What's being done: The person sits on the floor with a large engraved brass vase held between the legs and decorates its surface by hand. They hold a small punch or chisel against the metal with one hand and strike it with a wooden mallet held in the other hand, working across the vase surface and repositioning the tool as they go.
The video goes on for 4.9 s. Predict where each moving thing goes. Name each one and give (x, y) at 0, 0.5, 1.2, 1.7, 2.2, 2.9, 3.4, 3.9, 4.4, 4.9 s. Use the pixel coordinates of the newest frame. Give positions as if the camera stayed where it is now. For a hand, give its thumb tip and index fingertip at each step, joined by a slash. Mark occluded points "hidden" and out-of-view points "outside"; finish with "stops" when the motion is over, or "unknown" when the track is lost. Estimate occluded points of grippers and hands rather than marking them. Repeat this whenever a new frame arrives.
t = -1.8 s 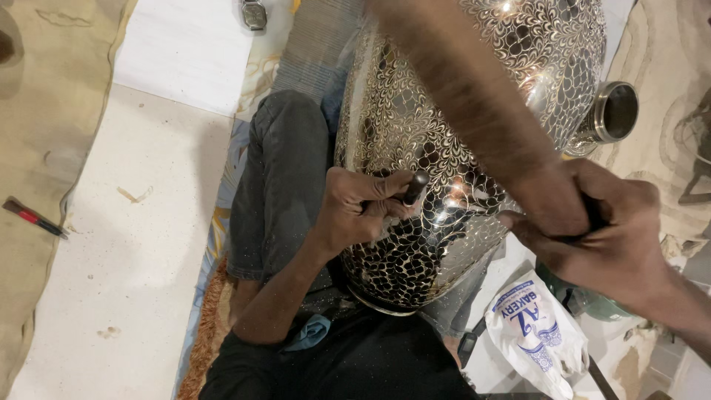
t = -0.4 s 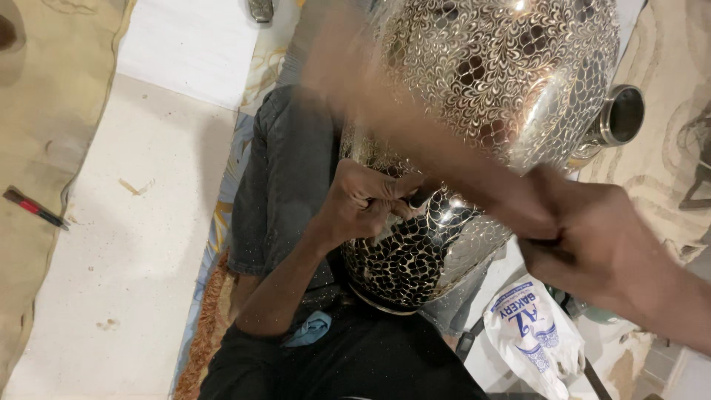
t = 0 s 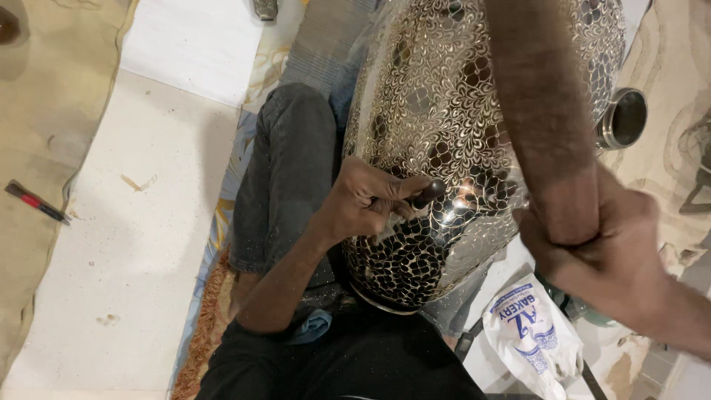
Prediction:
wooden mallet stick: (547, 106) (540, 125) (461, 141) (488, 99) (488, 100) (435, 132) (439, 159) (445, 148) (462, 117) (507, 107)
left hand: (404, 189)/(436, 173) (399, 206)/(442, 176) (416, 181)/(436, 175) (421, 181)/(436, 170) (417, 191)/(434, 176) (420, 184)/(441, 176) (419, 195)/(439, 171) (414, 193)/(435, 168) (421, 186)/(440, 175) (415, 193)/(439, 169)
right hand: (538, 220)/(552, 208) (534, 238)/(556, 226) (539, 244)/(533, 203) (530, 211)/(547, 195) (533, 212)/(543, 203) (555, 228)/(554, 211) (560, 228)/(559, 220) (550, 231)/(553, 218) (556, 232)/(567, 212) (547, 222)/(569, 205)

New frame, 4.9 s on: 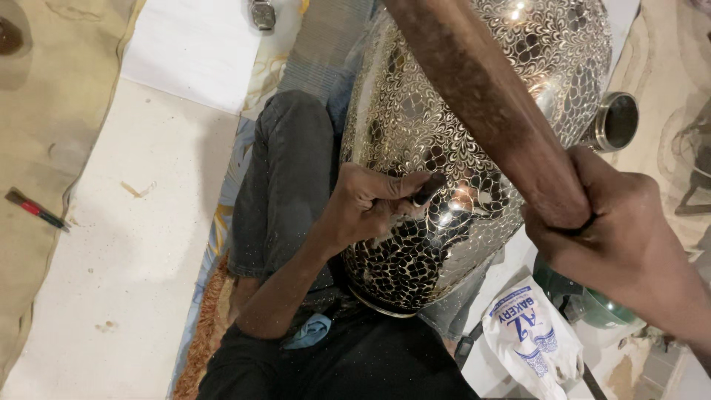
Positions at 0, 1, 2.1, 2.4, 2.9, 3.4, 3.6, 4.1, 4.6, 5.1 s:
wooden mallet stick: (500, 111) (446, 138) (479, 137) (454, 167) (449, 171) (508, 140) (603, 153) (626, 140) (499, 125) (426, 175)
small metal chisel: (427, 190) (423, 194) (435, 194) (430, 201) (428, 203) (417, 182) (428, 194) (418, 208) (418, 209) (413, 215)
left hand: (411, 196)/(434, 172) (410, 203)/(431, 176) (402, 209)/(442, 175) (396, 198)/(445, 178) (400, 199)/(445, 178) (420, 197)/(429, 198) (419, 202)/(436, 186) (397, 208)/(425, 190) (388, 216)/(422, 193) (385, 213)/(424, 192)
right hand: (541, 224)/(562, 207) (533, 251)/(543, 224) (537, 247)/(545, 223) (540, 255)/(550, 228) (533, 255)/(541, 227) (492, 254)/(506, 235) (500, 259)/(517, 244) (524, 235)/(544, 248) (525, 235)/(541, 229) (525, 270)/(532, 238)

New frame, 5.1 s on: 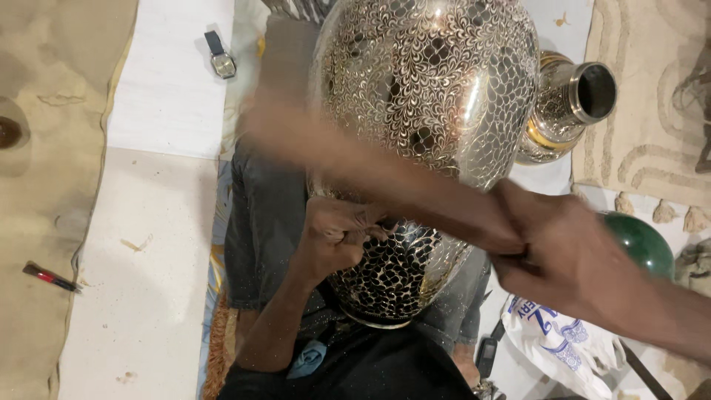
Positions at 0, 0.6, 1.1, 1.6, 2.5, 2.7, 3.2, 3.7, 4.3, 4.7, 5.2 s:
wooden mallet stick: (394, 183) (402, 200) (446, 166) (417, 196) (401, 170) (392, 186) (398, 174) (381, 162) (373, 145) (380, 173) (384, 160)
small metal chisel: (387, 224) (389, 226) (400, 219) (395, 224) (388, 207) (385, 216) (387, 211) stops
left hand: (363, 227)/(388, 201) (371, 220)/(396, 217) (371, 233)/(375, 242) (371, 243)/(370, 250) (367, 203)/(390, 188) (369, 214)/(390, 198) (367, 209)/(389, 190) (364, 205)/(389, 185) (365, 215)/(384, 183) (373, 203)/(390, 193) (370, 225)/(388, 201)
right hand: (508, 261)/(509, 227) (513, 255)/(509, 234) (504, 245)/(516, 219) (514, 262)/(516, 236) (509, 228)/(500, 197) (505, 242)/(499, 214) (511, 241)/(506, 212) (507, 234)/(509, 210) (489, 230)/(485, 196) (504, 237)/(501, 203) (496, 232)/(490, 196)

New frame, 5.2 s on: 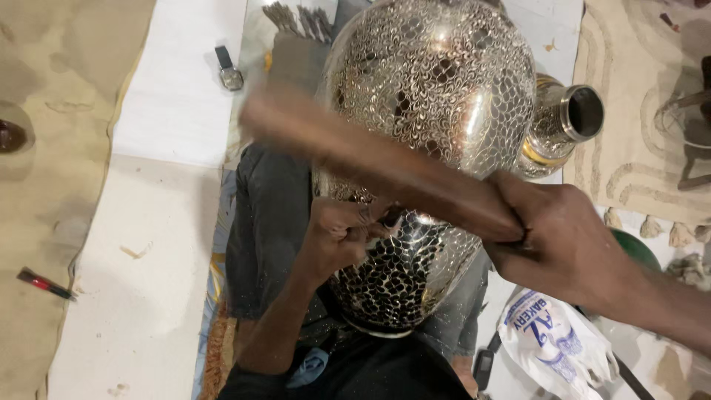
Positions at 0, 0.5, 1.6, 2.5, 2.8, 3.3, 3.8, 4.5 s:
wooden mallet stick: (389, 170) (413, 199) (446, 141) (428, 181) (423, 190) (501, 168) (513, 238) (473, 239)
small metal chisel: (391, 218) (389, 226) (402, 210) (402, 213) (398, 217) (384, 188) (250, 190) (329, 185)
large engraved brass vase: (420, 150) (420, 150) (420, 150) (420, 150) (420, 150) (420, 150) (412, 155) (402, 156)
left hand: (373, 233)/(392, 210) (370, 220)/(393, 212) (379, 211)/(398, 200) (378, 222)/(374, 237) (379, 207)/(410, 205) (363, 202)/(386, 186) (270, 184)/(248, 166) (349, 202)/(333, 171)
right hand: (498, 240)/(491, 205) (522, 259)/(519, 228) (512, 247)/(514, 226) (525, 258)/(519, 230) (518, 254)/(522, 225) (456, 279)/(466, 258) (442, 300)/(443, 291) (426, 297)/(434, 289)

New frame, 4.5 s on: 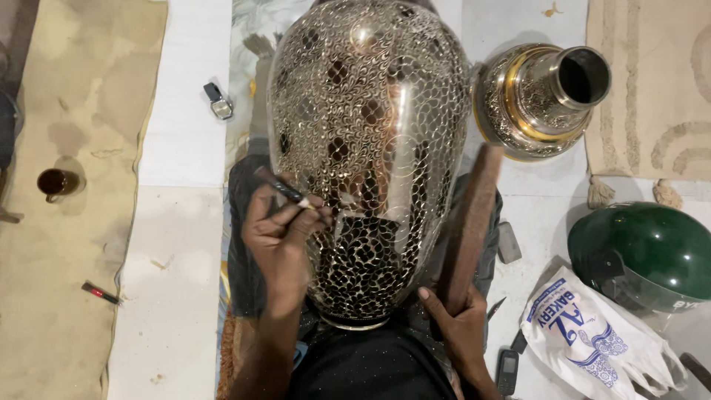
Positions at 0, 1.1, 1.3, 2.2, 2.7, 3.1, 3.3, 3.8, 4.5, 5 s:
wooden mallet stick: (471, 231) (490, 203) (490, 204) (465, 218) (417, 201) (378, 208) (363, 204) (331, 197) (331, 191) (347, 213)
small metal chisel: (289, 191) (265, 192) (330, 195) (291, 203) (358, 227) (352, 241) (326, 249) hidden hidden hidden
large engraved brass vase: (367, 156) (369, 152) (364, 145) (372, 153) (376, 142) (411, 129) stops
left hand: (309, 205)/(291, 178) (292, 202)/(270, 174) (349, 214)/(336, 180) (315, 211)/(299, 182) (364, 231)/(364, 215) (346, 232)/(350, 232) (337, 238)/(334, 224) (334, 244)/(322, 240) (341, 242)/(332, 244) (326, 239)/(326, 247)
right hand: (423, 294)/(435, 286) (432, 270)/(446, 265) (426, 272)/(438, 270) (424, 278)/(439, 264) (433, 282)/(438, 255) (474, 277)/(468, 222) (488, 258)/(476, 202) (474, 258)/(459, 213) (444, 257)/(445, 214) (446, 243)/(451, 226)

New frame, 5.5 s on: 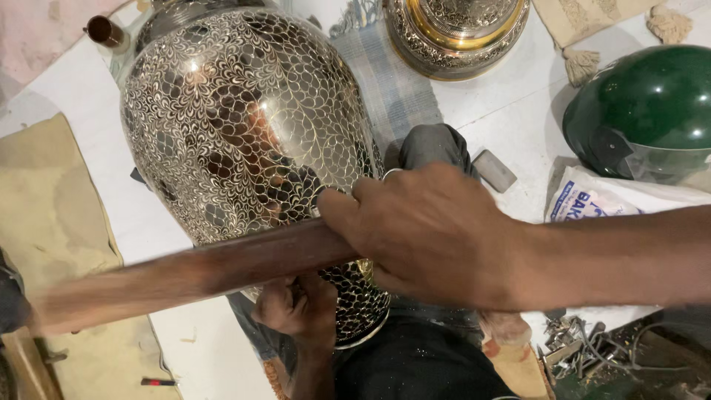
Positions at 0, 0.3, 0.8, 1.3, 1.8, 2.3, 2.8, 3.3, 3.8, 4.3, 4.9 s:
wooden mallet stick: (222, 269) (234, 267) (251, 257) (244, 252) (239, 255) (251, 253) (237, 248) (212, 185) (211, 231) (259, 250) (316, 166)
small metal chisel: hidden hidden hidden hidden hidden hidden hidden (297, 249) hidden hidden (241, 267)
left hand: (302, 268)/(305, 284) (297, 265)/(302, 264) (298, 265)/(295, 252) (299, 259)/(295, 251) (298, 261)/(301, 252) (296, 261)/(299, 256) (300, 260)/(291, 248) (299, 261)/(283, 241) (298, 256)/(284, 241) (296, 263)/(287, 240) (278, 254)/(258, 245)
right hand: (379, 249)/(369, 218) (385, 238)/(361, 216) (395, 232)/(392, 214) (390, 234)/(375, 204) (392, 235)/(375, 207) (403, 230)/(383, 211) (401, 234)/(374, 203) (385, 232)/(369, 190) (410, 231)/(386, 204) (397, 243)/(370, 199) (417, 241)/(408, 218)

